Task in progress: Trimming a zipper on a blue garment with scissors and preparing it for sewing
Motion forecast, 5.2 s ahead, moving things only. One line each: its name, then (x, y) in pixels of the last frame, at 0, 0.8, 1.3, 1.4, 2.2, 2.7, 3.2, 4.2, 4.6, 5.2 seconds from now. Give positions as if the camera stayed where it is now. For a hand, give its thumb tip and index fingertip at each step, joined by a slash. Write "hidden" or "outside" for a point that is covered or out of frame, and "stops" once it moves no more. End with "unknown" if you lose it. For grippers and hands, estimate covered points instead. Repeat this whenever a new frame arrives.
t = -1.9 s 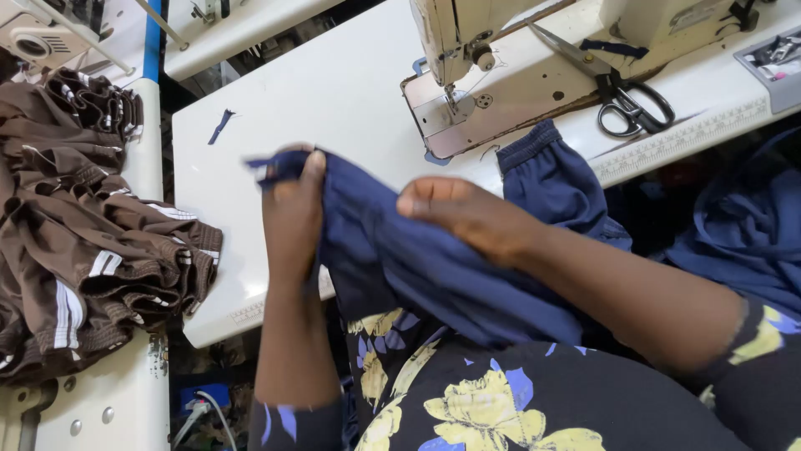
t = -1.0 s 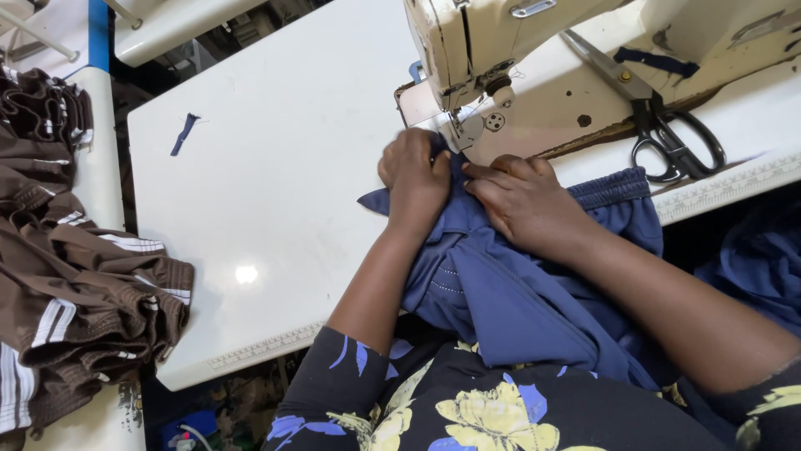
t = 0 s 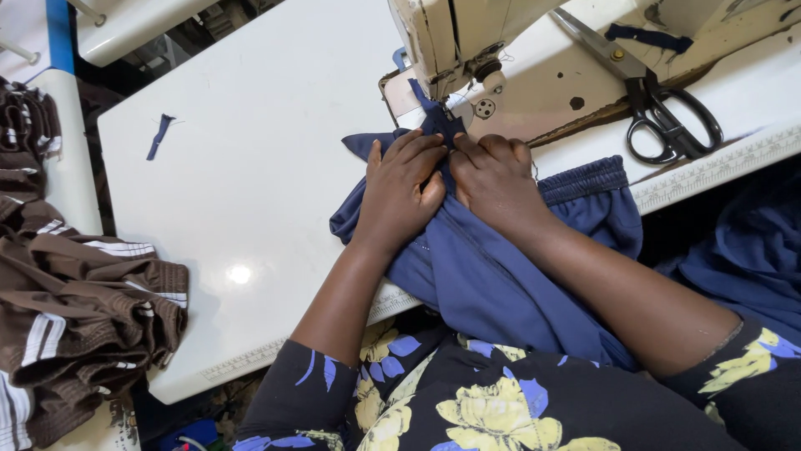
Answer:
navy blue garment: (494, 269) (472, 255) (398, 280) (400, 280) (420, 258) (431, 276) (434, 274) (421, 243) (403, 201) (406, 392)
left hand: (442, 175)/(448, 152) (431, 155)/(439, 129) (439, 135)/(442, 140) (469, 187)/(438, 169) (427, 175)/(419, 161) (456, 191)/(464, 186) (468, 201)/(468, 194) (457, 119)/(454, 138) (450, 255)/(447, 251) outside/(251, 429)
right hand: (452, 157)/(450, 149) (528, 207)/(541, 187) (404, 305)/(388, 315) (403, 311)/(400, 323) (456, 224)/(451, 223) (479, 231)/(467, 222) (475, 220)/(471, 216) (468, 168)/(467, 171) (478, 153)/(476, 138) (591, 391)/(591, 368)

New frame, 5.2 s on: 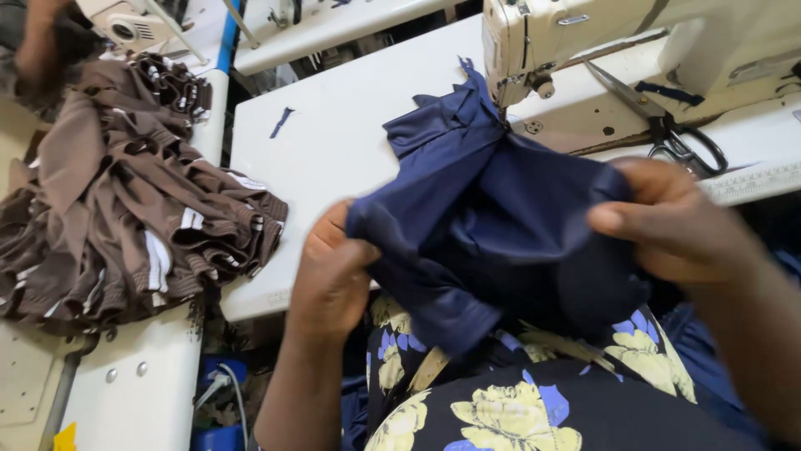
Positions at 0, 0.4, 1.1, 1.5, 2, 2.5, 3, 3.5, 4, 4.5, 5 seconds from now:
navy blue garment: (482, 207) (391, 270) (395, 244) (442, 221) (438, 221) (438, 223) (440, 216) (443, 219) (433, 230) (411, 233) (429, 242)
black-handled tailor's scissors: (658, 119) (658, 119) (659, 123) (659, 126) (661, 166) (569, 298) (550, 302) (537, 312) (656, 188) (643, 138) (643, 138)
small white fabric tab: hidden (366, 383) (437, 309) (437, 251) (442, 254) (422, 248) (405, 252) (432, 250) (391, 220) stops
left hand: (379, 255)/(382, 220) (272, 322)/(285, 282) (341, 376)/(376, 315) (428, 287)/(430, 276) (423, 272)/(416, 281) (405, 265)/(399, 262) (398, 263)/(389, 264) (428, 282)/(423, 272) (392, 308)/(385, 304) (409, 394)/(397, 346) (373, 385)/(383, 357)
right hand: (597, 218)/(598, 214) outside/(262, 450) (418, 320)/(394, 354) (687, 174)/(697, 177) (666, 224)/(682, 194) (569, 349)/(595, 339) (551, 352)/(600, 326) (542, 349)/(588, 340) (661, 224)/(670, 216) (421, 387)/(399, 389) (435, 426)/(415, 424)

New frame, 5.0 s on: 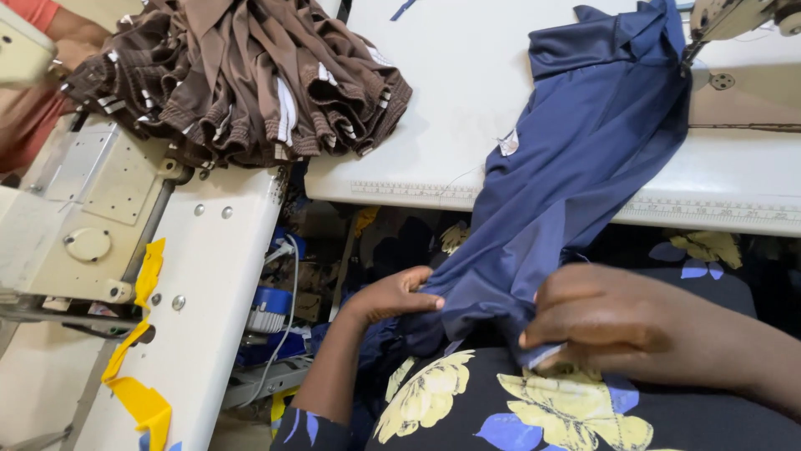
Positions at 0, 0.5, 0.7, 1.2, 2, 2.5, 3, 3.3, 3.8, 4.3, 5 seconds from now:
navy blue garment: (576, 169) (501, 166) (481, 213) (468, 212) (529, 153) (541, 158) (551, 162) (582, 133) (574, 123) (567, 116) (592, 111)
left hand: (443, 302)/(452, 281) (313, 273)/(312, 224) (325, 330)/(325, 266) (293, 406)/(324, 312) (291, 337)/(322, 282) unknown
right hand: (557, 360)/(521, 351) (432, 302)/(430, 274) (316, 407)/(312, 389) (293, 373)/(322, 327) (511, 225)/(495, 198) (610, 170)/(609, 156) (670, 213)/(654, 203) (692, 242)/(677, 219) (703, 181)/(688, 172) (713, 108)/(692, 107) (681, 214)/(690, 177)

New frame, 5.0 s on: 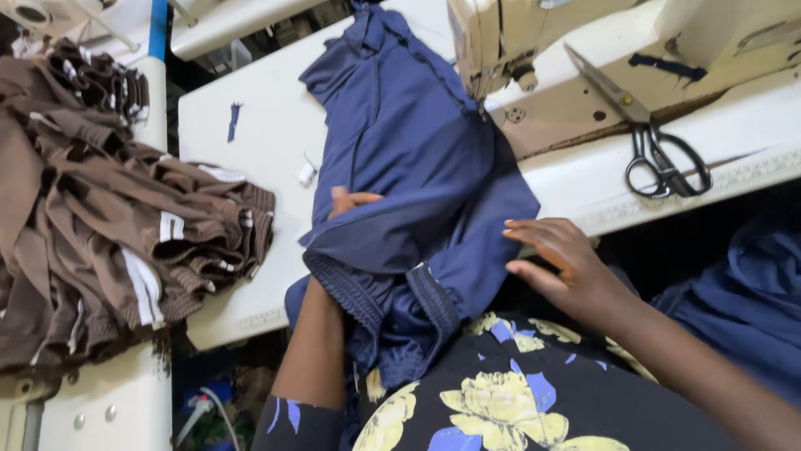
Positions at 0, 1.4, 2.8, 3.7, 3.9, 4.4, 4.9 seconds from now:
navy blue garment: (413, 188) (375, 269) (353, 178) (396, 201) (410, 188) (412, 174) (392, 156)
left hand: (404, 179)/(417, 187) (413, 395)/(418, 357) (317, 338)/(327, 318) (481, 382)/(479, 384) (508, 292)/(501, 293) (486, 203)/(496, 189) (468, 152)/(475, 137)
right hand: (513, 265)/(505, 231) (433, 406)/(412, 338) (406, 305)/(396, 278) (523, 288)/(503, 280) (535, 289)/(524, 276) (531, 226)/(517, 218) (511, 161)/(496, 156)

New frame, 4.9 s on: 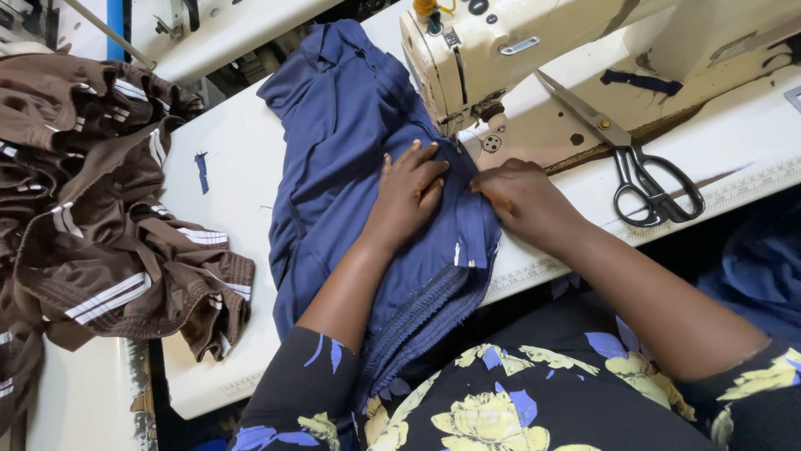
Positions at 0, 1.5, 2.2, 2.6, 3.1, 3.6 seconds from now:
navy blue garment: (363, 200) (372, 220) (361, 204) (345, 193) stops
left hand: (442, 186)/(448, 170) (481, 279)/(488, 265) (479, 246)/(487, 236) (459, 199)/(468, 189) (453, 173)/(460, 168) (452, 167)/(459, 162)
right hand: (486, 197)/(471, 192) (497, 266)/(496, 260) (502, 244)/(497, 236) (491, 194)/(492, 199) (478, 173)/(477, 178) (477, 174)/(473, 177)

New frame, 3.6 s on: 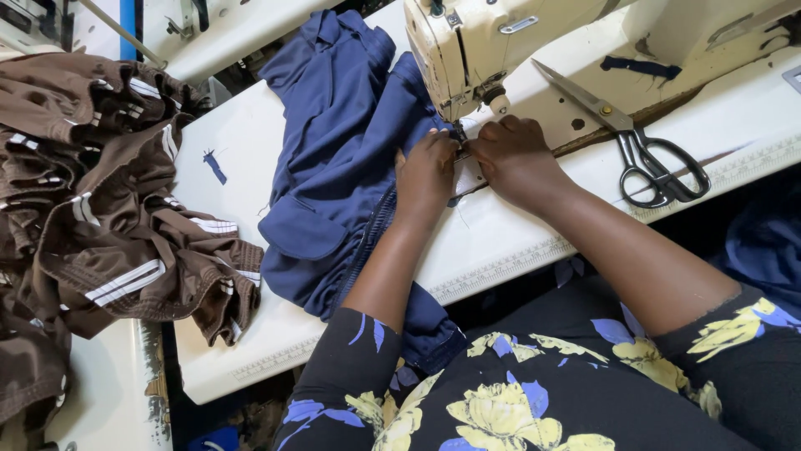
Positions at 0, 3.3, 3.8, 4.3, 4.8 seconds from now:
navy blue garment: (348, 175) (333, 152) (286, 199) (263, 228) (262, 248)
left hand: (456, 150)/(463, 145) (412, 132)/(410, 130) (347, 179)/(348, 180) (312, 211)/(314, 208) (345, 243)/(314, 245)

